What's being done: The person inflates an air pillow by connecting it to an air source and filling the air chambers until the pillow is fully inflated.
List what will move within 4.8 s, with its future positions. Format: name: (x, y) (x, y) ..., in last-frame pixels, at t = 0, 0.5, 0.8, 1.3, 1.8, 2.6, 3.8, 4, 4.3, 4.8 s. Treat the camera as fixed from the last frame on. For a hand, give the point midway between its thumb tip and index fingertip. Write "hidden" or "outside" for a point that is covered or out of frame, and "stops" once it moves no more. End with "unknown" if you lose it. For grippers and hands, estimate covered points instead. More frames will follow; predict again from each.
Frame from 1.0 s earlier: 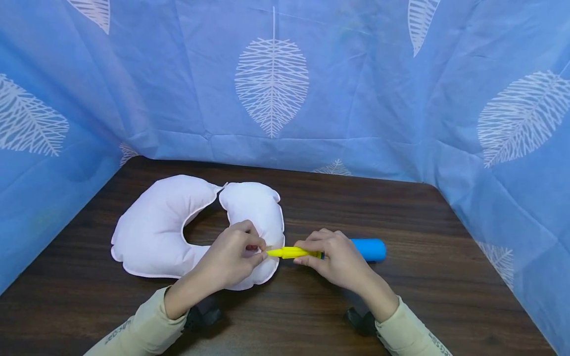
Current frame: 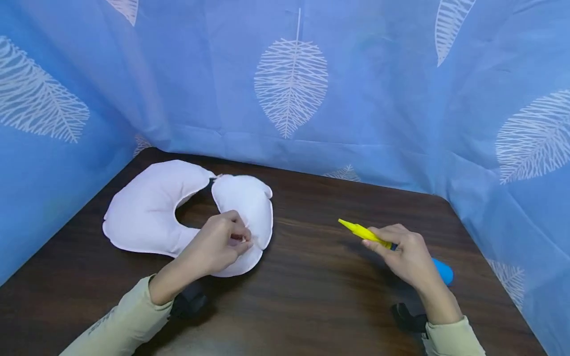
blue and yellow hand pump: (384, 265) (413, 270) (409, 265) (418, 271) stops
left hand: (257, 246) (260, 246) (260, 247) (260, 247) (261, 246) (264, 232) stops

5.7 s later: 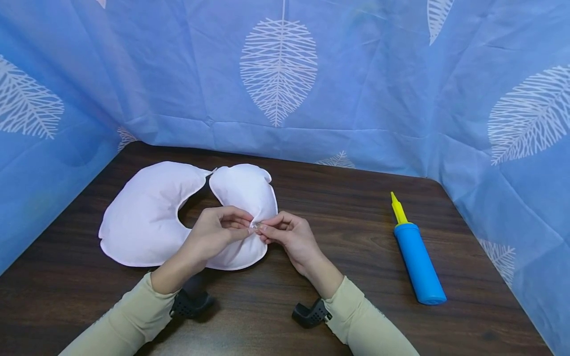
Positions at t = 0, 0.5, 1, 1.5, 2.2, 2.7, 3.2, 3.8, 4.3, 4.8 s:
left hand: (260, 226) (257, 223) (259, 226) (261, 229) (262, 232) stops

